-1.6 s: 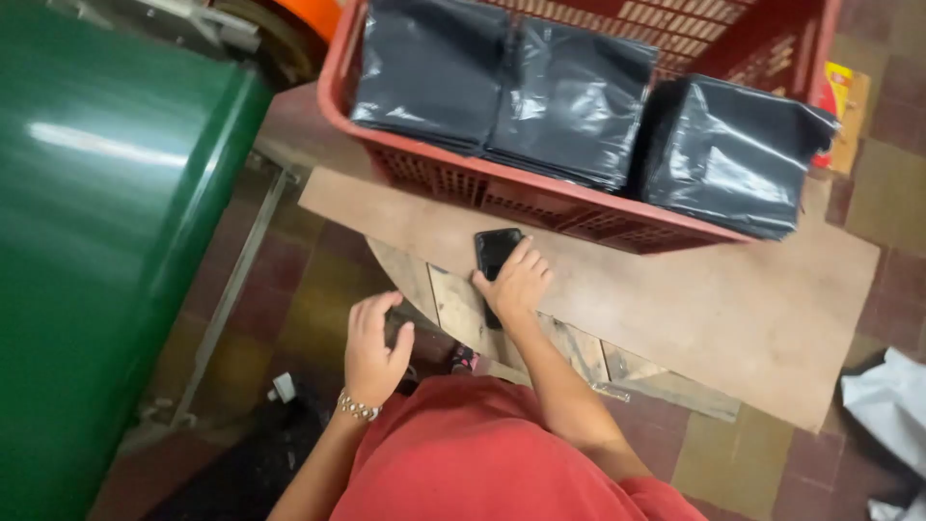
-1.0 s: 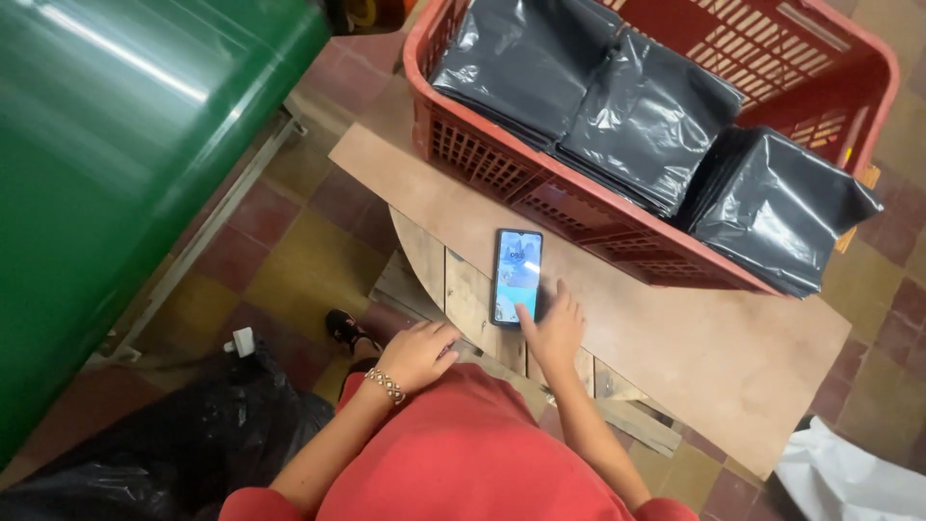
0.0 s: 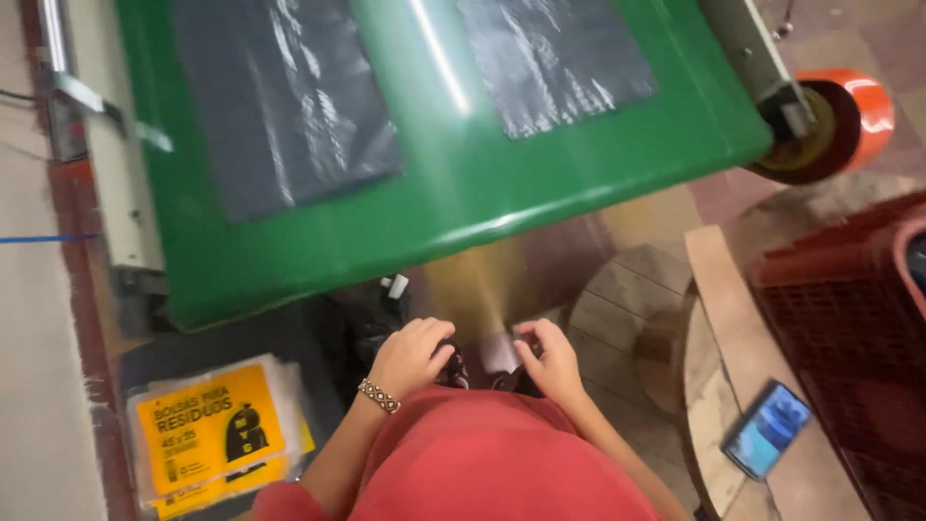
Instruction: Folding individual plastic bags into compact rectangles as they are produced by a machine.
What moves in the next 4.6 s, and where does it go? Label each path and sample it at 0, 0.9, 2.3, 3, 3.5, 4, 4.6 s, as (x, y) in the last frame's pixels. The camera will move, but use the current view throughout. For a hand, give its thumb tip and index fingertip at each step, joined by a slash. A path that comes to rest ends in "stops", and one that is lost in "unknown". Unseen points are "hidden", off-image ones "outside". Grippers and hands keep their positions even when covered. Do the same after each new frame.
black plastic bag: (287, 87) (291, 126) (320, 100) (329, 108) (320, 100) (330, 121) (332, 130)
left hand: (452, 348)/(452, 334) (399, 241)/(382, 213) (212, 60)/(197, 61) (297, 72)/(280, 56) (304, 97)/(310, 96) (238, 116)/(260, 127) (348, 137)/(327, 103)
right hand: (517, 344)/(518, 332) (397, 160)/(417, 165) (385, 21)/(378, 55) (353, 55)/(367, 29) (350, 28)/(348, 14) (408, 112)/(397, 106) (311, 137)/(309, 91)

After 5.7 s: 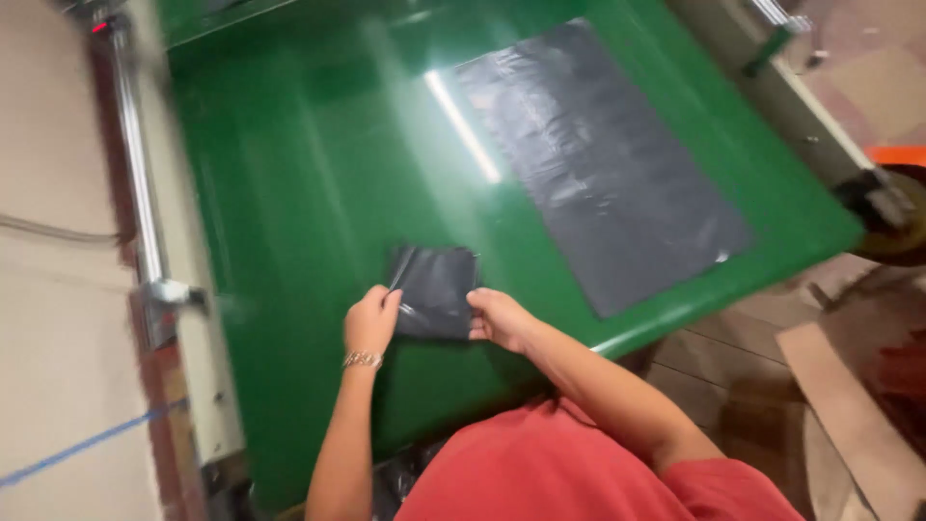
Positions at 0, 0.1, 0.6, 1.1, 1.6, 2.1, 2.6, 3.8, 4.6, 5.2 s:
black plastic bag: (433, 292) (424, 295) (412, 301) stops
black plastic bag: (593, 162) (593, 162) (587, 161) (600, 151) (595, 212) (579, 209) (579, 207) (598, 225) (623, 237) (652, 226)
left hand: (399, 292)/(392, 302) (391, 293)/(381, 300) (645, 331)/(634, 284) (608, 283)/(607, 283) (542, 181)/(528, 177) (509, 151)/(492, 152) (553, 172)/(556, 177) (567, 272)/(571, 276) (599, 219)/(582, 229) (634, 224)/(620, 216)
right hand: (465, 295)/(464, 297) (505, 289)/(500, 284) (707, 239)/(737, 238) (755, 197)/(750, 181) (688, 166)/(676, 154) (619, 127)/(630, 101) (610, 130)/(608, 115) (671, 254)/(649, 222) (659, 252)/(647, 247) (665, 240)/(671, 228)

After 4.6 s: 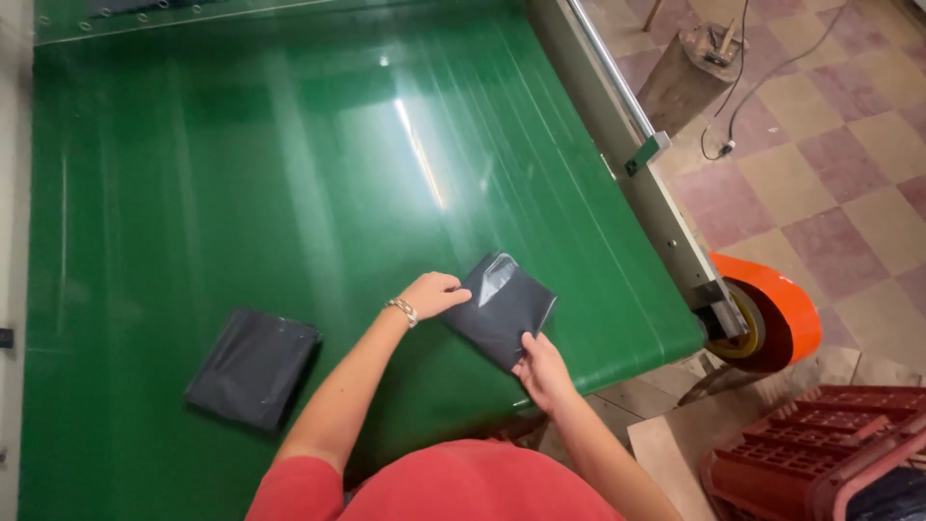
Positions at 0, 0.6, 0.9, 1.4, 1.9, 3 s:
black plastic bag: (253, 368) (253, 368) (253, 368) (274, 358) (280, 388) outside
black plastic bag: (501, 310) (512, 311) (364, 341) (274, 350) (277, 381) outside
left hand: (469, 294)/(456, 301) (487, 311)/(472, 302) (329, 345)/(299, 342) (250, 329)/(218, 326) (272, 367)/(252, 363) outside
right hand: (524, 334)/(515, 325) (522, 326)/(533, 313) (391, 352)/(399, 330) (295, 360)/(307, 348) (285, 377)/(289, 313) outside

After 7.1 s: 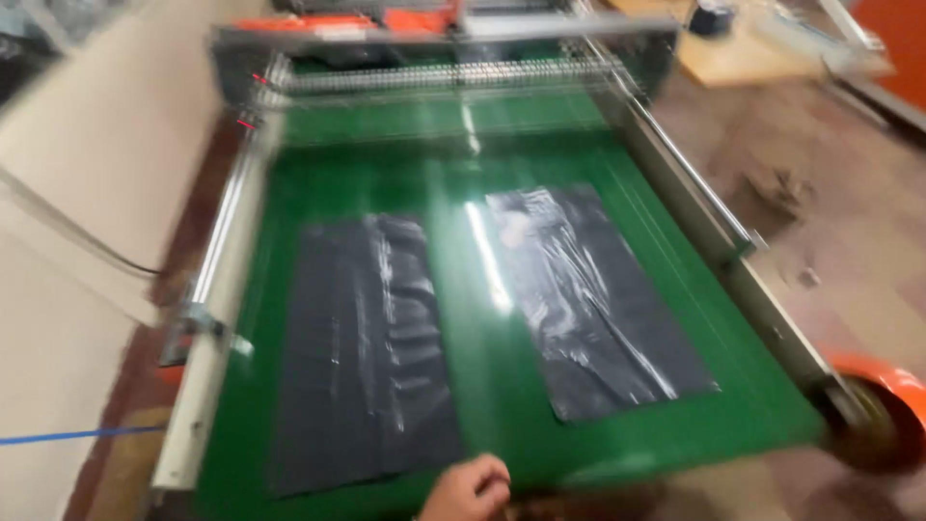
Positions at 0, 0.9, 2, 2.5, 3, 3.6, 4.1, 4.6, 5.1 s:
black plastic bag: (593, 297) (591, 299) (574, 349) (551, 341) (550, 333) (554, 356) (565, 363) (585, 373) (602, 370)
left hand: (509, 485)/(511, 477) (601, 449)/(594, 394) (524, 353)/(517, 344) (487, 299)/(474, 299) (512, 298)/(496, 288) (459, 326)/(489, 332) (515, 401)/(507, 376) (569, 425)/(567, 425) (573, 350)/(553, 355)
right hand: (769, 439)/(773, 442) (668, 379)/(697, 385) (668, 373)/(665, 368) (596, 293)/(608, 288) (578, 291)/(587, 279) (625, 368)/(619, 358) (633, 396)/(618, 379) (561, 433)/(557, 412) (618, 396)/(612, 386)

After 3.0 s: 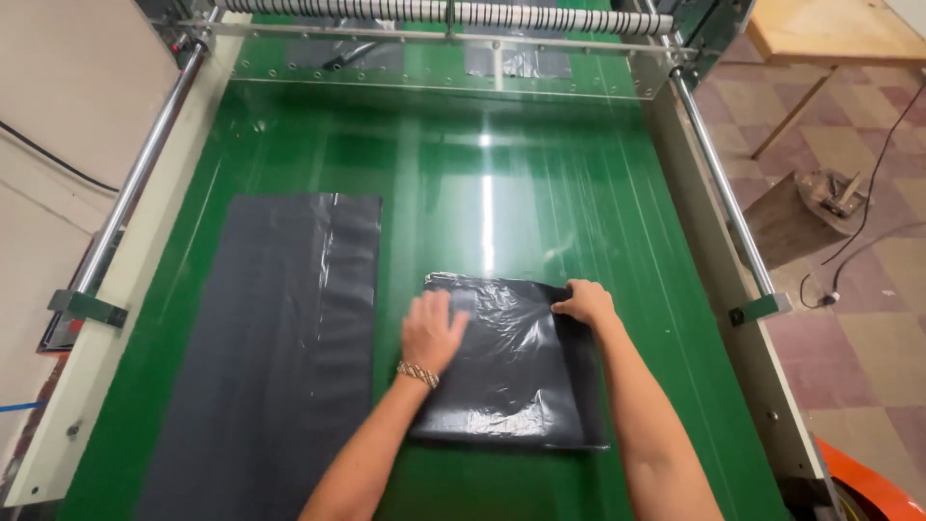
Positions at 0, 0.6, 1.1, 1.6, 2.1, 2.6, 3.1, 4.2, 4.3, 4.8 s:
black plastic bag: (506, 362) (501, 398) (508, 416) (526, 439) (555, 419) (551, 426) stops
black plastic bag: (278, 350) (278, 350) (278, 350) (278, 350) (278, 350) (278, 350) (285, 356) (304, 406) (309, 420) (346, 363)
left hand: (467, 318)/(451, 303) (406, 335)/(441, 344) (448, 443)/(442, 415) (497, 491)/(497, 488) (528, 387)/(505, 387) (508, 414)/(481, 398) outside/(322, 485) outside outside (259, 306)/(253, 299)
right hand: (554, 307)/(568, 292) (580, 427)/(575, 417) (582, 459)/(569, 439) (489, 495)/(488, 472) (569, 447)/(565, 434) (576, 487)/(581, 480) (377, 489)/(373, 454) (371, 520)/(370, 515) outside/(391, 516) (394, 327)/(399, 326)

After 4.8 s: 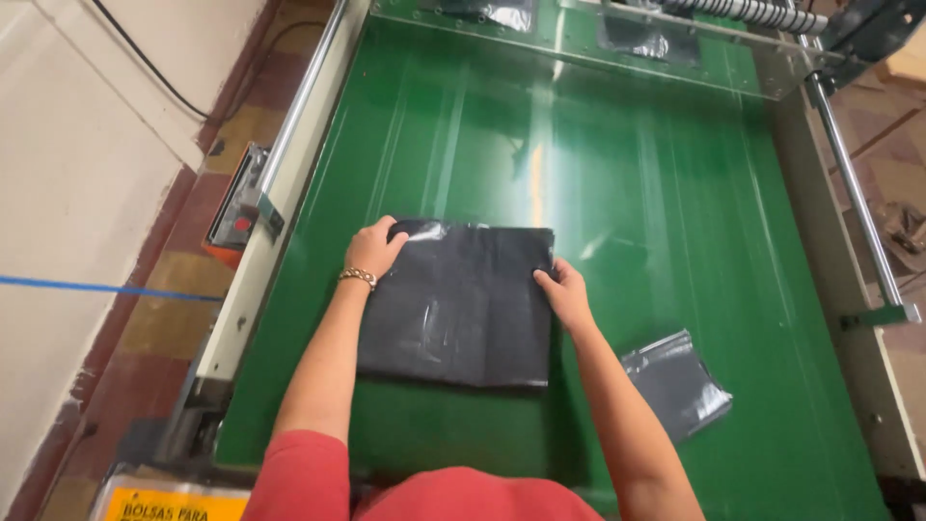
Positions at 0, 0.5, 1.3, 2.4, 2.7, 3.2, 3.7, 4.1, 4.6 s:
black plastic bag: (677, 385) (677, 385) (677, 385) (677, 385) (677, 385) (677, 385) (672, 381) (657, 384) (753, 496)
black plastic bag: (457, 304) (454, 313) (444, 335) (471, 373) (489, 357) (537, 377) (665, 375) (651, 378) (716, 480)
left hand: (405, 235)/(397, 227) (406, 238)/(392, 221) (349, 265)/(391, 280) (464, 347)/(461, 374) (476, 332)/(457, 332) (550, 350)/(542, 344) (667, 341)/(665, 325) (659, 353)/(646, 328) (769, 479)/(774, 454)
right hand: (532, 274)/(535, 274) (515, 257)/(531, 239) (512, 364)/(513, 361) (460, 433)/(453, 415) (514, 378)/(504, 376) (562, 397)/(580, 383) (698, 396)/(739, 384) (686, 396)/(732, 380) (799, 517)/(801, 493)

